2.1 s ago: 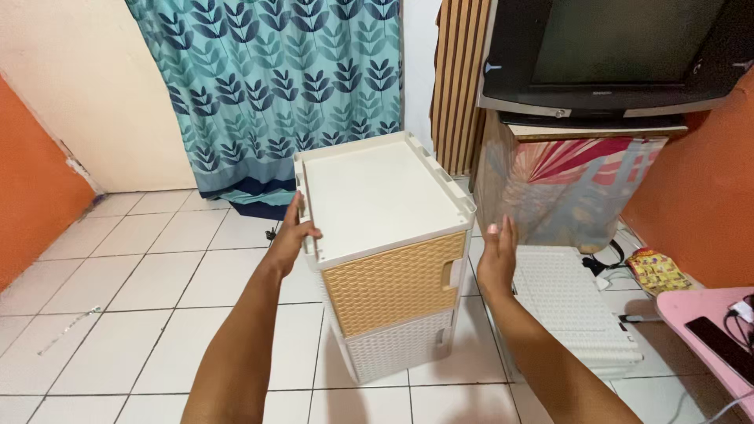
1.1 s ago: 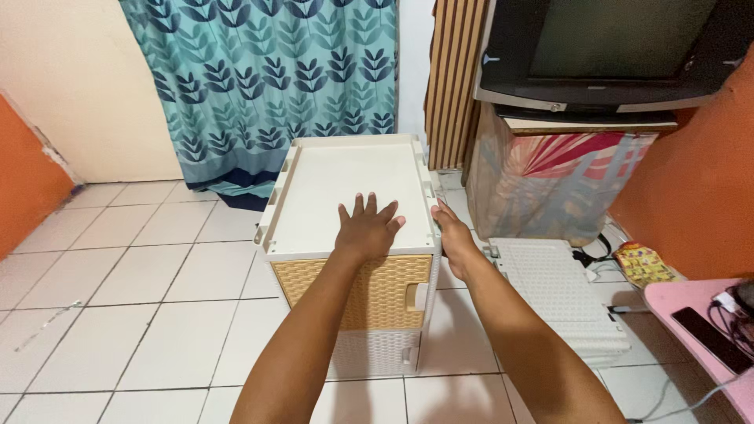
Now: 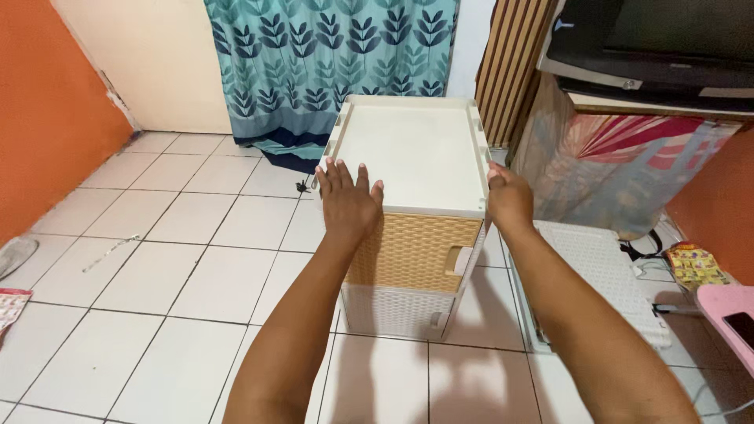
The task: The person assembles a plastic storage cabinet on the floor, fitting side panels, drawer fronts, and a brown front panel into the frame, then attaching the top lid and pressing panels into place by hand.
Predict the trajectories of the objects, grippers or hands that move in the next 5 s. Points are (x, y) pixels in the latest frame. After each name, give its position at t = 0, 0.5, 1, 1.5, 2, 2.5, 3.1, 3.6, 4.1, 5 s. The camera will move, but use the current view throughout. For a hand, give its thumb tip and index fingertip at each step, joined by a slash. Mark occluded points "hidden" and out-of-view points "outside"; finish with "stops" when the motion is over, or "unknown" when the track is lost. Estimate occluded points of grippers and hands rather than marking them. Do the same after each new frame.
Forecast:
white plastic cabinet with tan door: (406, 221) (400, 223) (381, 213) (381, 213) (381, 213) (381, 213) (402, 177) (454, 48) stops
white woven side panel: (593, 277) (593, 277) (593, 277) (593, 277) (597, 277) (618, 176) (544, 65) (456, 57) (445, 54) (426, 88)
left hand: (379, 185)/(358, 166) (376, 187)/(355, 165) (548, 236)/(569, 209) (567, 306)/(550, 291) (573, 313)/(558, 309) (563, 185)/(546, 148) (466, 196)/(494, 172) (412, 161)/(414, 144) (324, 90)/(334, 89) (347, 130)/(340, 133)
right hand: (493, 175)/(489, 167) (487, 186)/(485, 174) (523, 250)/(521, 229) (627, 343)/(640, 339) (609, 329)/(600, 335) (639, 234)/(628, 229) (584, 116)/(589, 106) (532, 91)/(530, 79) (530, 61)/(526, 52) (506, 81)/(502, 73)

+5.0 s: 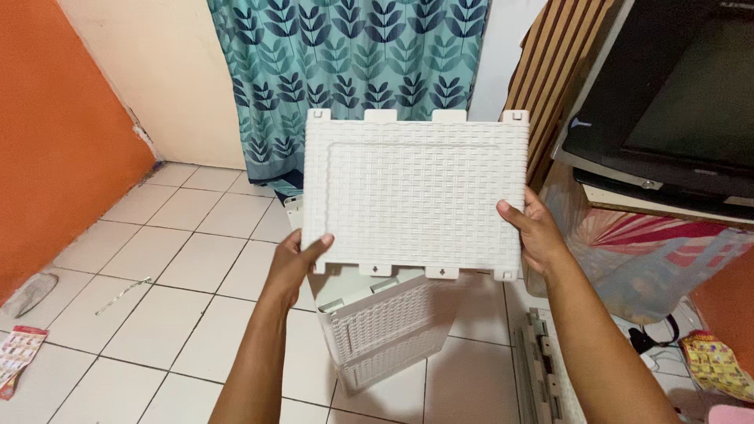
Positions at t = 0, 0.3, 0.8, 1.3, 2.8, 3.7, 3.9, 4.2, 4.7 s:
white plastic cabinet with tan door: (383, 316) (383, 316) (383, 316) (383, 316) (398, 321) (380, 309) (371, 315) (354, 303) (380, 296)
white woven side panel: (415, 194) (402, 202) (400, 212) (406, 227) (393, 230) (378, 218) (352, 214) (350, 207) (338, 208)
left hand: (329, 236)/(324, 231) (338, 269)/(335, 251) (341, 288)/(336, 270) (321, 226)/(281, 189) (340, 302)/(297, 284) (306, 263)/(288, 246) (321, 258)/(292, 245) (437, 289)/(374, 263) (418, 287)/(356, 256)
right hand: (497, 202)/(496, 184) (483, 193)/(496, 172) (479, 199)/(486, 178) (509, 155)/(535, 132) (473, 214)/(481, 212) (461, 288)/(465, 276) (448, 284)/(444, 266) (447, 259)/(439, 233) (420, 285)/(424, 260)

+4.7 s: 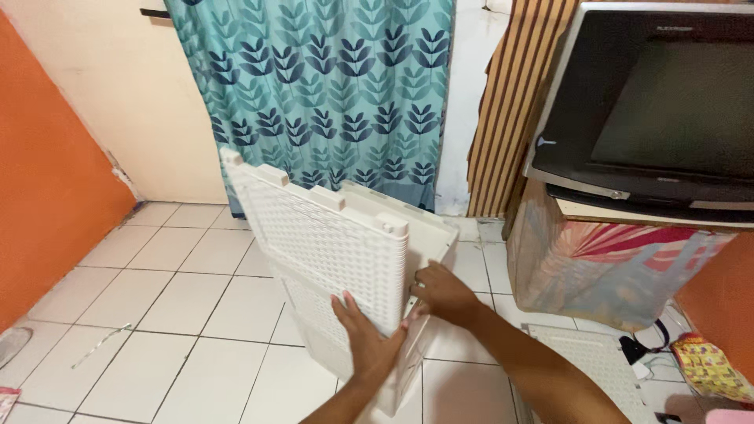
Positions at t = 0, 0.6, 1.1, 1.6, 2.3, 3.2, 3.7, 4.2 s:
white plastic cabinet with tan door: (371, 330) (374, 310) (367, 310) (367, 310) (367, 310) (367, 310) (367, 310) (366, 317)
white woven side panel: (320, 245) (285, 220) (272, 224) stops
white woven side panel: (589, 375) (589, 375) (589, 375) (589, 375) (599, 398) (540, 204) (501, 198) (504, 188)
left hand: (408, 319)/(342, 292) (296, 318)/(291, 300) (453, 325)/(464, 305) (587, 408)/(584, 390) outside/(563, 421) (386, 238)/(388, 230) (386, 275)/(382, 262) (451, 330)/(434, 316)
right hand: (410, 317)/(412, 290) (330, 344)/(333, 327) (442, 318)/(436, 311) outside outside (643, 279)/(638, 264) (607, 255)/(607, 241) (614, 259)/(613, 246)

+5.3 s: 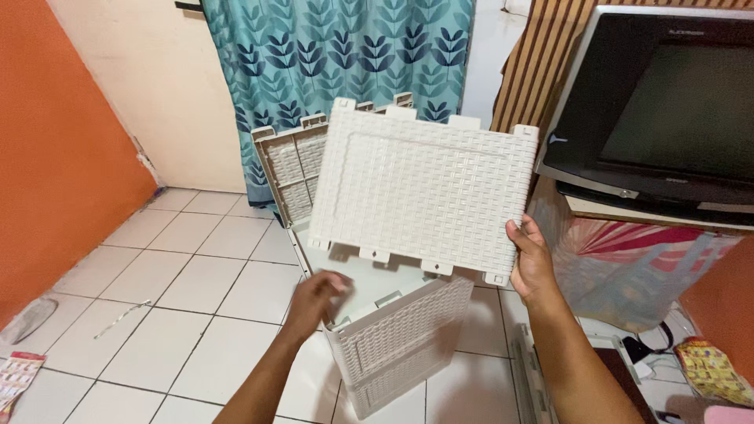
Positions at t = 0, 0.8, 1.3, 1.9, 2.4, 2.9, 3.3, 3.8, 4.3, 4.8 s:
white plastic cabinet with tan door: (389, 324) (389, 324) (389, 324) (389, 324) (389, 324) (389, 324) (389, 324) (389, 324) (389, 324) (378, 336)
white woven side panel: (295, 171) (295, 171) (295, 171) (295, 171) (295, 171) (295, 171) (295, 171) (295, 171) (295, 171) (332, 157)
white woven side panel: (422, 194) (384, 231) (394, 227) (397, 235) (397, 234) (397, 235) (398, 235) (397, 236) (396, 240) (405, 246)
left hand: (338, 285)/(343, 281) (329, 299)/(309, 277) (332, 302)/(311, 281) (336, 309)/(318, 288) (332, 286)/(301, 259) (311, 220)/(307, 204) (310, 223)/(305, 207) (310, 225)/(305, 208) (310, 233)/(300, 209) (292, 233)/(270, 226)
right hand: (510, 224)/(508, 215) (469, 217)/(474, 197) (477, 209)/(474, 201) (482, 209)/(472, 210) (492, 193)/(483, 189) (477, 146)/(485, 141) (473, 148)/(485, 141) (474, 149)/(485, 143) (474, 153)/(489, 142) (444, 257)/(476, 253)

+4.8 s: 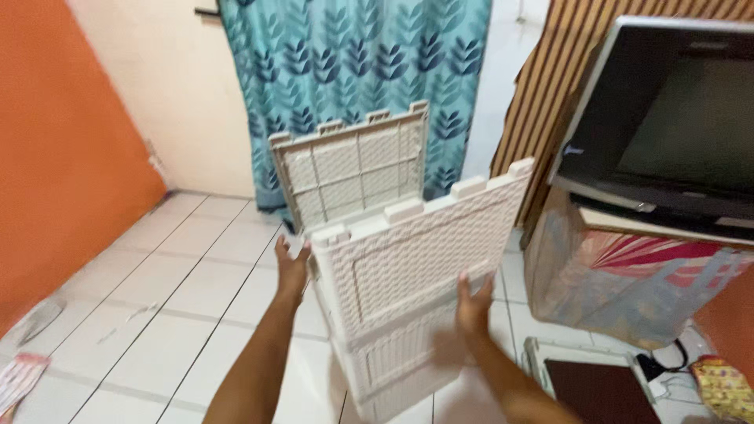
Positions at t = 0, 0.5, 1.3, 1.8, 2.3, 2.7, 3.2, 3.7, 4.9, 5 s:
white plastic cabinet with tan door: (395, 351) (395, 339) (400, 320) (476, 353) stops
white woven side panel: (353, 168) (339, 170) (324, 213) stops
white woven side panel: (422, 259) (419, 257) (495, 229) (508, 271) stops
dark brown door panel: (598, 392) (598, 392) (598, 392) (598, 392) (598, 392) (598, 392) (597, 406) (599, 397) (602, 407) (601, 410)
smooth white back panel: hidden hidden hidden hidden hidden hidden (566, 401) (566, 401) (566, 378) (558, 369)
left hand: (306, 244)/(283, 236) (301, 244)/(296, 239) (337, 310)/(313, 304) (436, 331)/(435, 313) (615, 405)/(619, 383) (585, 418)/(585, 395) (560, 418)/(562, 401) outside/(564, 416) (551, 392)/(543, 389) (542, 383)/(535, 382)
right hand: (460, 271)/(491, 266) (453, 272)/(471, 274) (482, 239)/(469, 236) (516, 277)/(508, 263) (675, 413)/(673, 397) outside outside outside outside outside

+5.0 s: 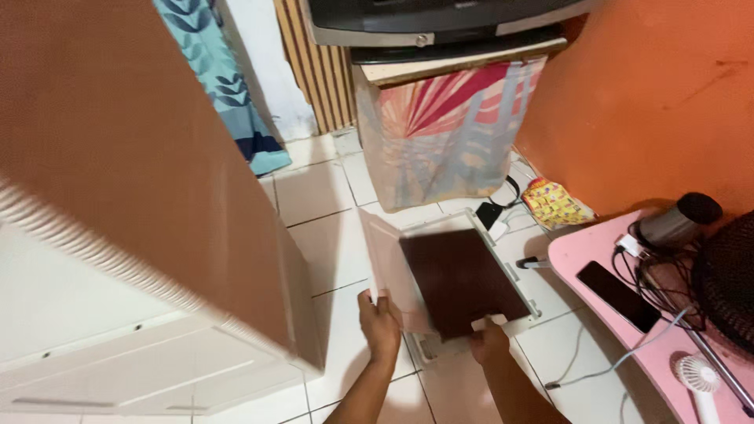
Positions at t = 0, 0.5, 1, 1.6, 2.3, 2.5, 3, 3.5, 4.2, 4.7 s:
dark brown door panel: (463, 283) (431, 323) stops
smooth white back panel: (392, 271) (387, 239) (338, 186) hidden hidden hidden outside outside outside hidden
left hand: (384, 292)/(381, 293) (339, 318)/(345, 299) (133, 385)/(44, 307) unknown
right hand: (491, 314)/(483, 315) (440, 286)/(421, 279) (450, 294)/(467, 232) unknown

